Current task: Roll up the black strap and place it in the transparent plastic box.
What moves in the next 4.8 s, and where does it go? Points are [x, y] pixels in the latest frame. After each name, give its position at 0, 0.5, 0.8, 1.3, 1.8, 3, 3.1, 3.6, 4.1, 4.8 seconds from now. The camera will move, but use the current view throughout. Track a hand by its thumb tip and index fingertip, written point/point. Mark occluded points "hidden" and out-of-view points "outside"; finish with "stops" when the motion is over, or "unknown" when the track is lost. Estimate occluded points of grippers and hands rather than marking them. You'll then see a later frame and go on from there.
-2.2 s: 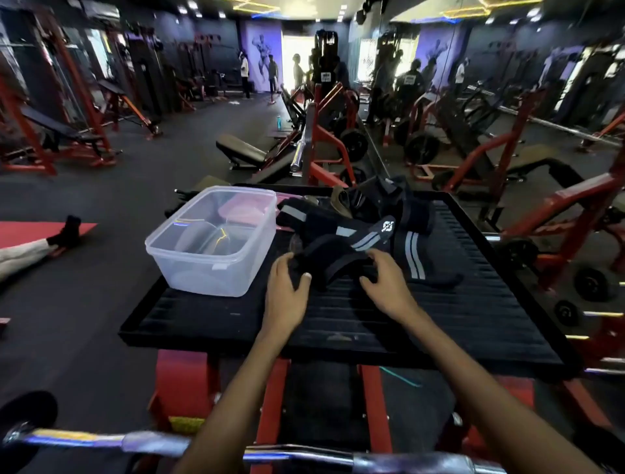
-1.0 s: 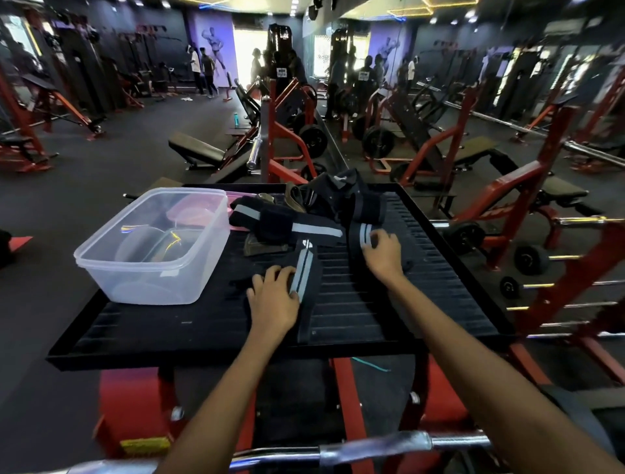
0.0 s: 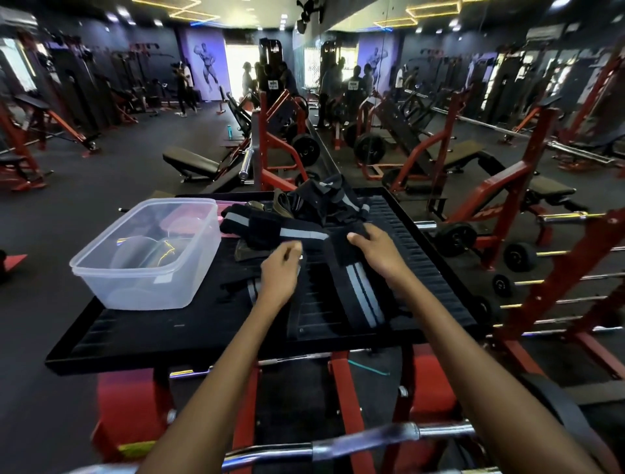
black wrist strap with two grey stripes: [353, 279] [310, 285] [313, 299] [290, 275] [294, 273] [308, 312] [308, 318] [309, 326] [317, 371] [312, 352]
left hand: [301, 245]/[304, 246] [277, 251]/[276, 238] [286, 261]/[282, 256] [241, 236]/[238, 239] [228, 254]/[265, 258] [279, 273]/[274, 264] [280, 272]/[274, 264] [280, 276]/[275, 266] [285, 273]/[279, 262] [285, 256]/[291, 257]
right hand: [348, 233]/[344, 232] [320, 288]/[327, 290] [347, 259]/[355, 246] [323, 308]/[327, 305] [335, 258]/[332, 243] [293, 307]/[287, 278] [290, 295]/[298, 264] [289, 307]/[289, 301] [330, 259]/[335, 265] [312, 258]/[311, 257]

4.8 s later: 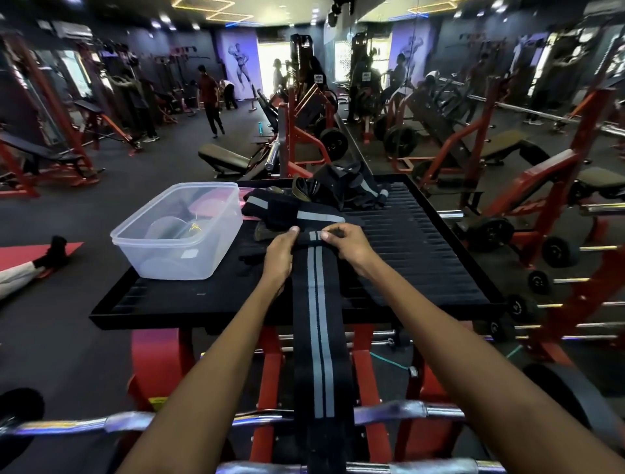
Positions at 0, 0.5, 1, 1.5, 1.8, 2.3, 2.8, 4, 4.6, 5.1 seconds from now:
black wrist strap with two grey stripes: [318, 323] [319, 311] [323, 298] [324, 296] [326, 292] [326, 285] [325, 278] [323, 266] [324, 262] [323, 259]
left hand: [297, 233]/[303, 235] [308, 244]/[304, 235] [303, 245]/[298, 236] [302, 246]/[301, 234] [306, 246]/[303, 241] stops

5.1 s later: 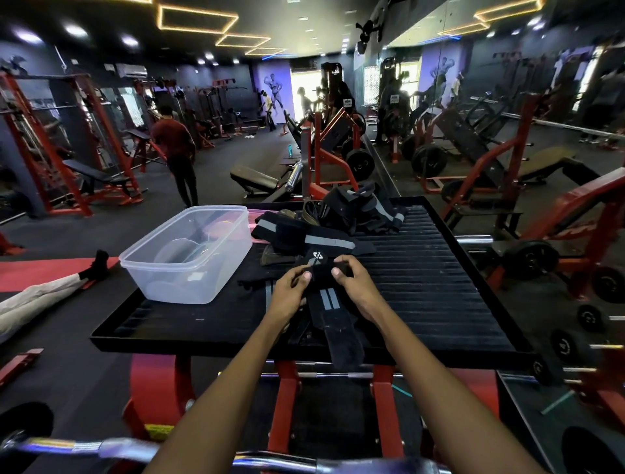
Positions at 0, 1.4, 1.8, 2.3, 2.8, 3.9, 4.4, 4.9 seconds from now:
black wrist strap with two grey stripes: [326, 288] [311, 272] [319, 270] [329, 276] [330, 274] [226, 286] [222, 294] [222, 301]
black wrist strap with two grey stripes: [269, 292] [269, 292] [269, 292] [269, 292] [269, 292] [269, 292] [269, 292] [300, 291]
left hand: [309, 274]/[311, 267] [289, 269]/[296, 260] [300, 273]/[307, 260] [318, 282]/[323, 261] [333, 282]/[333, 255] [195, 323]/[196, 316] [193, 322]/[191, 311] [272, 299]/[269, 287]
right hand: [334, 266]/[332, 263] [326, 283]/[316, 268] [326, 265]/[323, 259] [334, 261]/[330, 260] [334, 255]/[340, 248] [210, 305]/[227, 277] [214, 315]/[227, 283] [291, 288]/[308, 294]

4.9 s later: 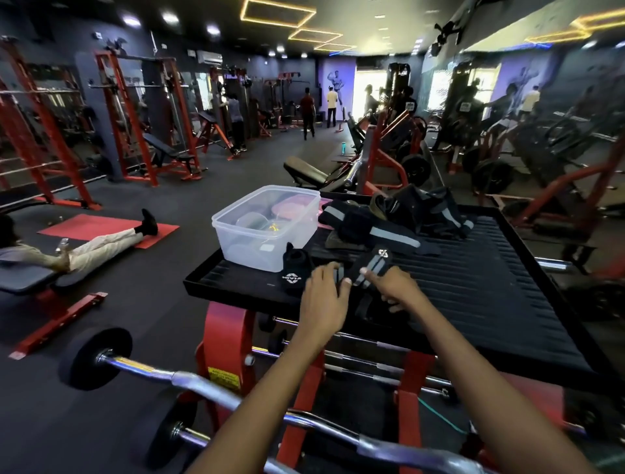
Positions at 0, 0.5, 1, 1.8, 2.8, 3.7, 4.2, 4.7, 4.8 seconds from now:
black wrist strap with two grey stripes: [364, 277] [424, 293] [440, 299] [434, 357] [411, 346] [391, 312] stops
left hand: [346, 276]/[342, 265] [366, 288]/[363, 278] [369, 297]/[361, 275] [368, 290]/[352, 264] [375, 265]/[361, 255] [365, 261]/[359, 253] [364, 263]/[362, 252] [369, 263]/[366, 255] [369, 260]/[365, 258]
right hand: [360, 271]/[373, 280] [437, 289]/[433, 280] [477, 279]/[467, 276] [430, 345]/[421, 343] [384, 255]/[382, 258] [382, 258]/[382, 255] stops

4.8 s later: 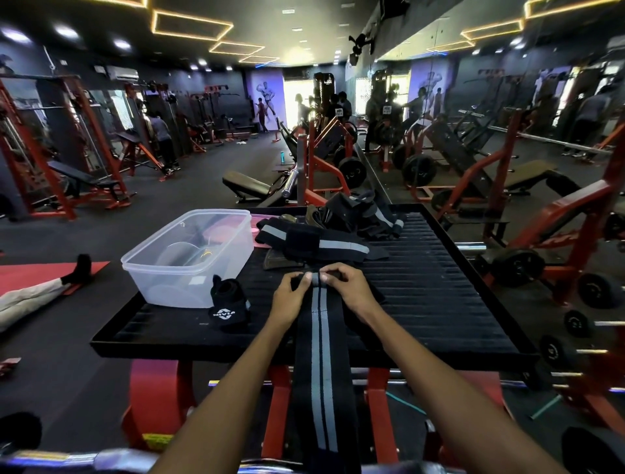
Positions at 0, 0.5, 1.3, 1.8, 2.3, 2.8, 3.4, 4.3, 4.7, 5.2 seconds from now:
black wrist strap with two grey stripes: [321, 347] [320, 338] [323, 327] [316, 325] [315, 320] [317, 312] [318, 308] [312, 297] [312, 294] [310, 288]
left hand: [308, 277]/[305, 275] [305, 276]/[303, 274] [309, 282]/[305, 271] [305, 281]/[303, 271] [307, 277]/[304, 273] [303, 275]/[304, 276] [311, 280]/[305, 272] [299, 276]/[299, 273] [297, 277]/[300, 277] [292, 276]/[302, 273]

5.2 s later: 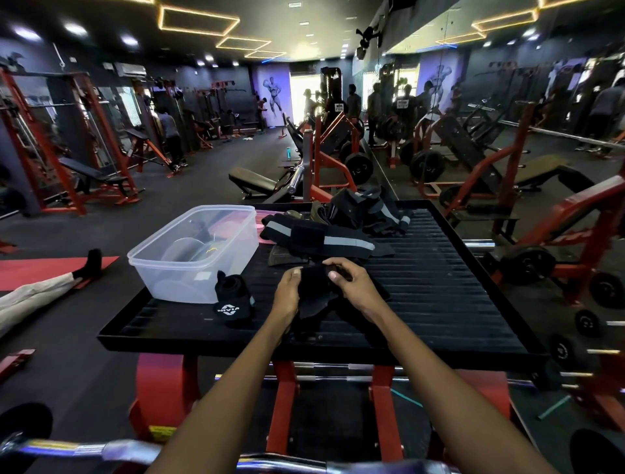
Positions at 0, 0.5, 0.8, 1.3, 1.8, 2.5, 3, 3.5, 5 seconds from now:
black wrist strap with two grey stripes: [314, 285] [312, 282] [305, 276] [323, 279] [325, 286] [317, 277] [319, 285] [329, 285] [266, 276]
left hand: [297, 272]/[306, 270] [294, 269]/[302, 268] [290, 270]/[293, 259] [311, 273]/[314, 258] [317, 281]/[319, 270] [296, 270]/[301, 267] [304, 271]/[307, 268] [323, 282]/[326, 265] [250, 305]/[232, 283]
right hand: [329, 274]/[322, 265] [336, 279]/[318, 266] [316, 288]/[312, 276] [327, 268]/[327, 265] [332, 264]/[338, 261] [327, 272]/[330, 264] [320, 282]/[323, 277] [339, 272]/[334, 267] [256, 291]/[261, 266]

